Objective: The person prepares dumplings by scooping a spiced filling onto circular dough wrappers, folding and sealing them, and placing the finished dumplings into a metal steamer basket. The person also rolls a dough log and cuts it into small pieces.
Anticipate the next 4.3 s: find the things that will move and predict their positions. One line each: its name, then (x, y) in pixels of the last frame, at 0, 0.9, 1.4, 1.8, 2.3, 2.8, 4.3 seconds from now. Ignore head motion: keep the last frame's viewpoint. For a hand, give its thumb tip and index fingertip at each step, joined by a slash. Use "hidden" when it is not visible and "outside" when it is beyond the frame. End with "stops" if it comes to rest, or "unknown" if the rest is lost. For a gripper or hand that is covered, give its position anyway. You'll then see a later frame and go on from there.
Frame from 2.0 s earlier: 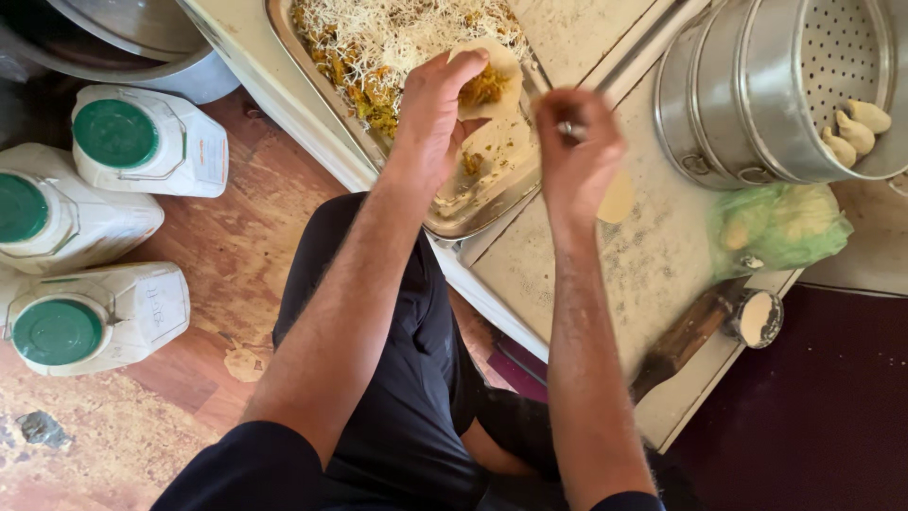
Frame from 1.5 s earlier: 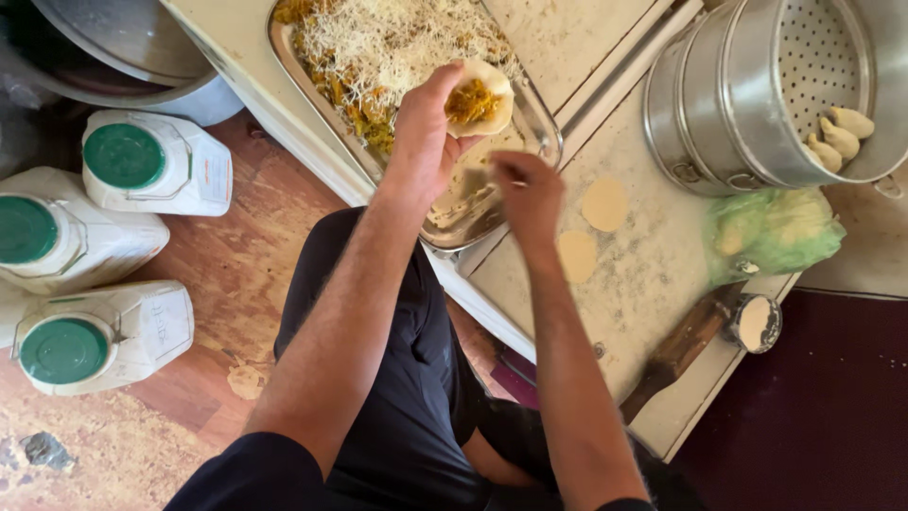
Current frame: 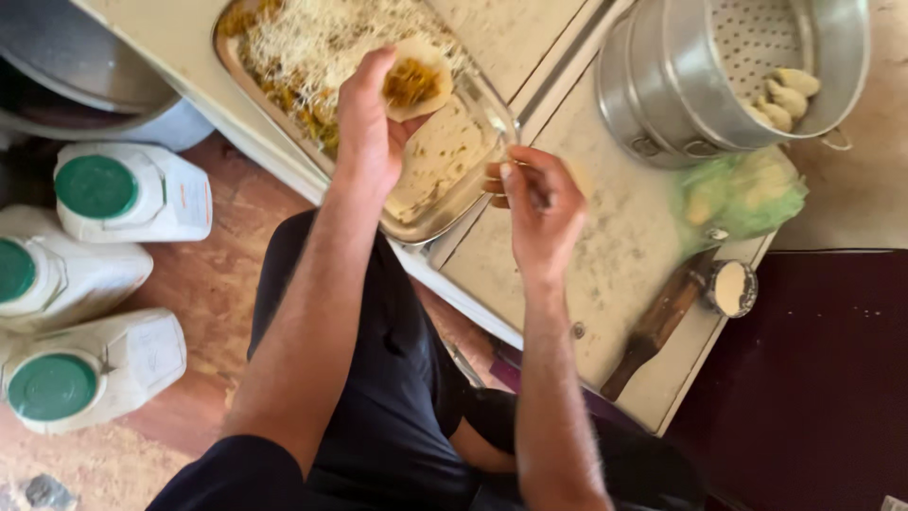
dough wrapper dumpling: (416, 80) (585, 287) (582, 308) (586, 311) (586, 306) (578, 313) (598, 311)
left hand: (388, 40)/(413, 42) (588, 295)/(586, 278) (587, 313)/(587, 298) (593, 318)/(598, 298) (588, 316)/(596, 303) (569, 321)/(591, 293) (618, 279)/(588, 285)
right hand: (513, 168)/(519, 153) (610, 318)/(617, 306) (600, 322)/(614, 310) (601, 322)/(614, 318) (602, 329)/(611, 317) (589, 325)/(599, 320) (605, 322)/(619, 316)

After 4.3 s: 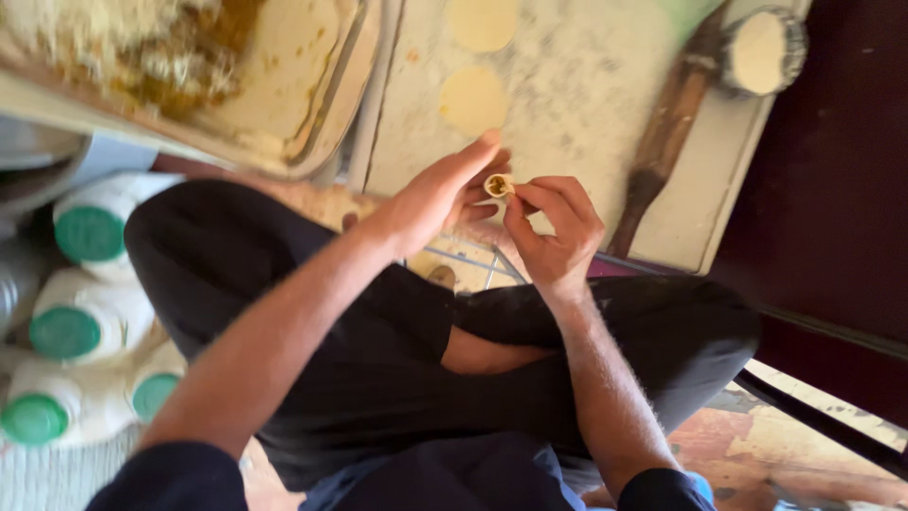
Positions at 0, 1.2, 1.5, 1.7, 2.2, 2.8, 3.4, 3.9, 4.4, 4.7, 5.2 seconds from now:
dough wrapper dumpling: (498, 187) (505, 188) (503, 181) (506, 183) (506, 187) (518, 195) outside outside outside outside outside
left hand: (483, 140)/(501, 157) (477, 164)/(523, 165) (463, 154)/(521, 164) (468, 157)/(527, 163) (475, 160)/(520, 160) (516, 181)/(531, 165) (447, 118)/(487, 105) (446, 116)/(482, 101) (467, 120)/(503, 106) (479, 129)/(508, 114) (543, 225)/(550, 223)
right hand: (511, 197)/(519, 185) (511, 190)/(518, 180) (505, 189)/(512, 176) (507, 186)/(515, 168) (494, 199)/(524, 160) (505, 210)/(521, 175) outside outside outside outside outside

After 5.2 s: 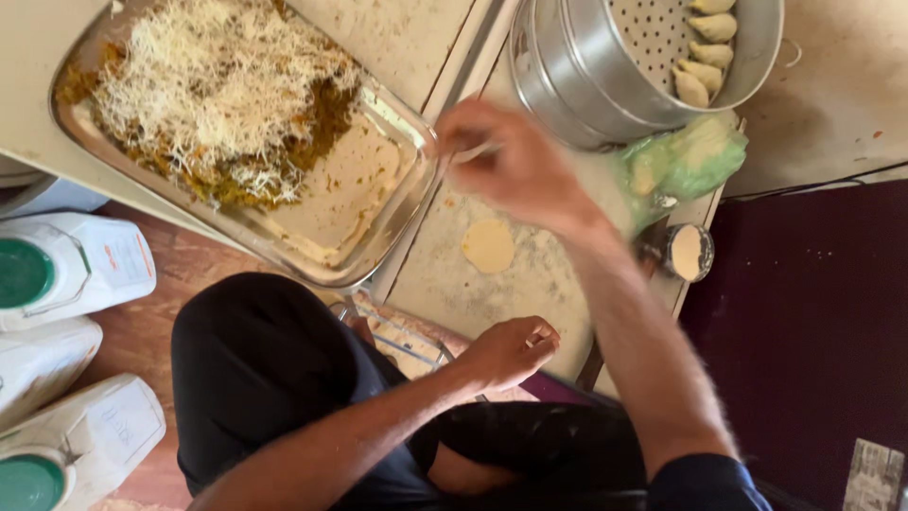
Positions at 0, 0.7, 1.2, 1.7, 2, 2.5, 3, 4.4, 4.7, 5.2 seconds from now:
dough wrapper dumpling: (490, 246) (473, 238) (426, 224) (160, 95) (200, 96) (250, 138) (310, 160) (284, 144) (293, 142) (329, 167)
left hand: (554, 347)/(552, 344) (437, 209)/(444, 199) (419, 206)/(450, 203) (154, 91)/(152, 72) (169, 92)/(189, 95) (226, 129)/(249, 135) (276, 134)/(305, 140) (280, 127)/(291, 114) (266, 115)/(302, 120) (327, 150)/(342, 154)
right hand: (520, 130)/(508, 134) (492, 234)/(497, 227) (442, 275)/(430, 257) (303, 198)/(293, 159) (305, 174)/(303, 158) (346, 192)/(341, 169) (312, 179)/(297, 143) (352, 192)/(341, 167) (373, 166)/(355, 145) (367, 180)/(351, 165)

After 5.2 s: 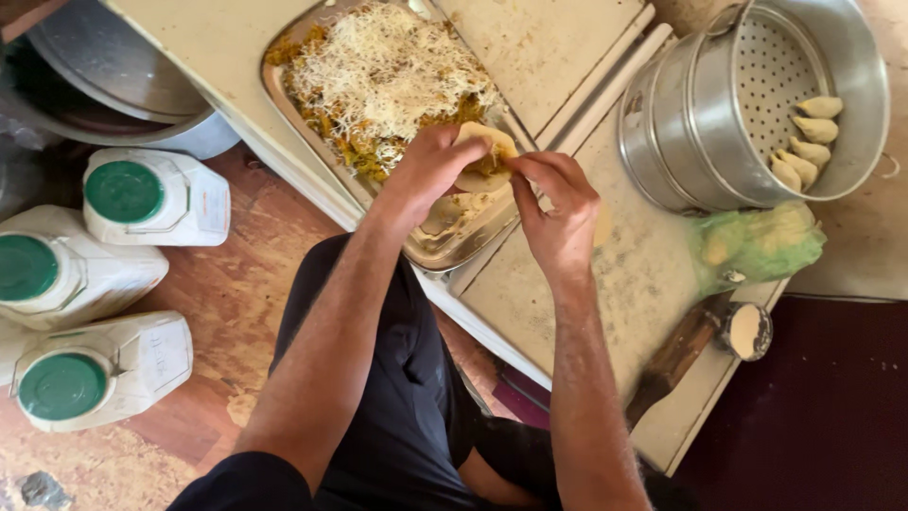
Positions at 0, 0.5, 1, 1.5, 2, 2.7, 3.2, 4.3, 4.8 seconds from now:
dough wrapper dumpling: (484, 156) (501, 164) (495, 171) (509, 199) (506, 198) (506, 211) (528, 185) (531, 164) (522, 157)
left hand: (487, 142)/(491, 149) (509, 177)/(507, 156) (500, 178)/(504, 172) (510, 214)/(530, 182) (507, 208)/(527, 193) (521, 192)/(529, 180) (514, 143)/(540, 172) (509, 135)/(542, 157) (503, 130)/(540, 157)
right hand: (518, 175)/(515, 158) (519, 182)/(528, 167) (519, 201)/(526, 183) (520, 217)/(534, 200) (523, 216)/(529, 207) (514, 226)/(524, 217) (536, 189)/(547, 181) (539, 166)/(543, 164) (526, 160)/(538, 146)

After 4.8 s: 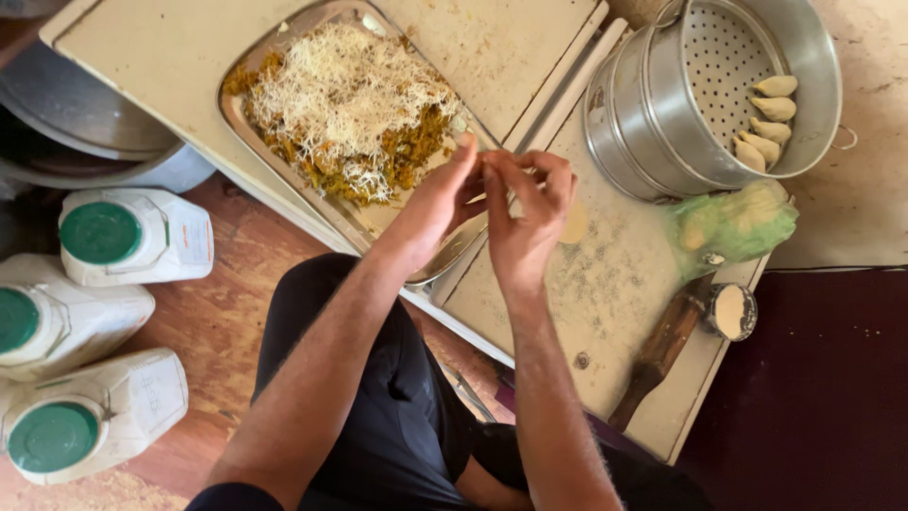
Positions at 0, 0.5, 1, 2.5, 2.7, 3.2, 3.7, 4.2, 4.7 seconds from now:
dough wrapper dumpling: (488, 168) (491, 178) (501, 184) (744, 156) (743, 147) (723, 161) stops
dough wrapper dumpling: (575, 221) (575, 221) (575, 221) (575, 221) (575, 221) (555, 215) (546, 206) (418, 136) (399, 125)
left hand: (463, 145)/(505, 166) (487, 148)/(509, 149) (493, 156)/(506, 161) (458, 142)/(467, 131) (462, 136)/(470, 127) (456, 142)/(465, 136) (434, 128)/(444, 131) (394, 117)/(405, 119) (388, 111)/(397, 107)
right hand: (492, 171)/(501, 157) (482, 184)/(506, 168) (487, 185)/(513, 173) (727, 165)/(739, 156) (746, 145)/(758, 132) (567, 205)/(572, 197) (552, 189)/(556, 171) (456, 163)/(452, 143) (395, 202)/(395, 186)

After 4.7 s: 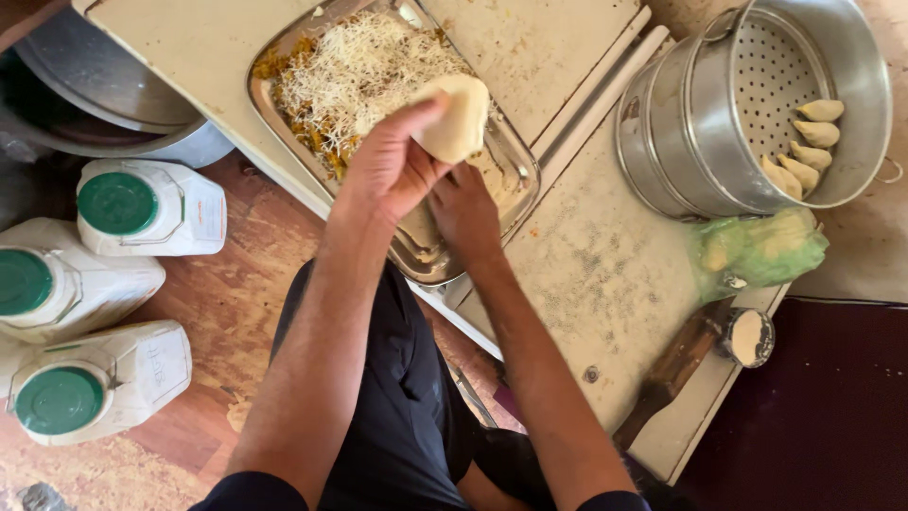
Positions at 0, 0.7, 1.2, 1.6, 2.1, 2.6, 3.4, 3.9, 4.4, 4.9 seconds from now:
dough wrapper dumpling: (453, 118) (427, 135) (450, 144) (418, 118) (419, 128) (444, 147) (421, 124) (420, 136) (436, 145) (437, 148)
left hand: (440, 102)/(444, 97) (419, 114)/(425, 107) (436, 108)/(463, 122) (438, 113)/(428, 89) (396, 97)/(421, 97) (429, 111)/(455, 121) (414, 100)/(424, 98) (404, 103)/(424, 106) (427, 113)/(447, 118) (436, 108)/(445, 104)
right hand: (427, 193)/(429, 177) (480, 184)/(472, 167) (469, 152)/(468, 124) (473, 163)/(472, 137) (451, 193)/(448, 184) (472, 140)/(466, 126) (438, 187)/(436, 169) (466, 188)/(462, 179) (475, 137)/(495, 126) (470, 208)/(473, 182)

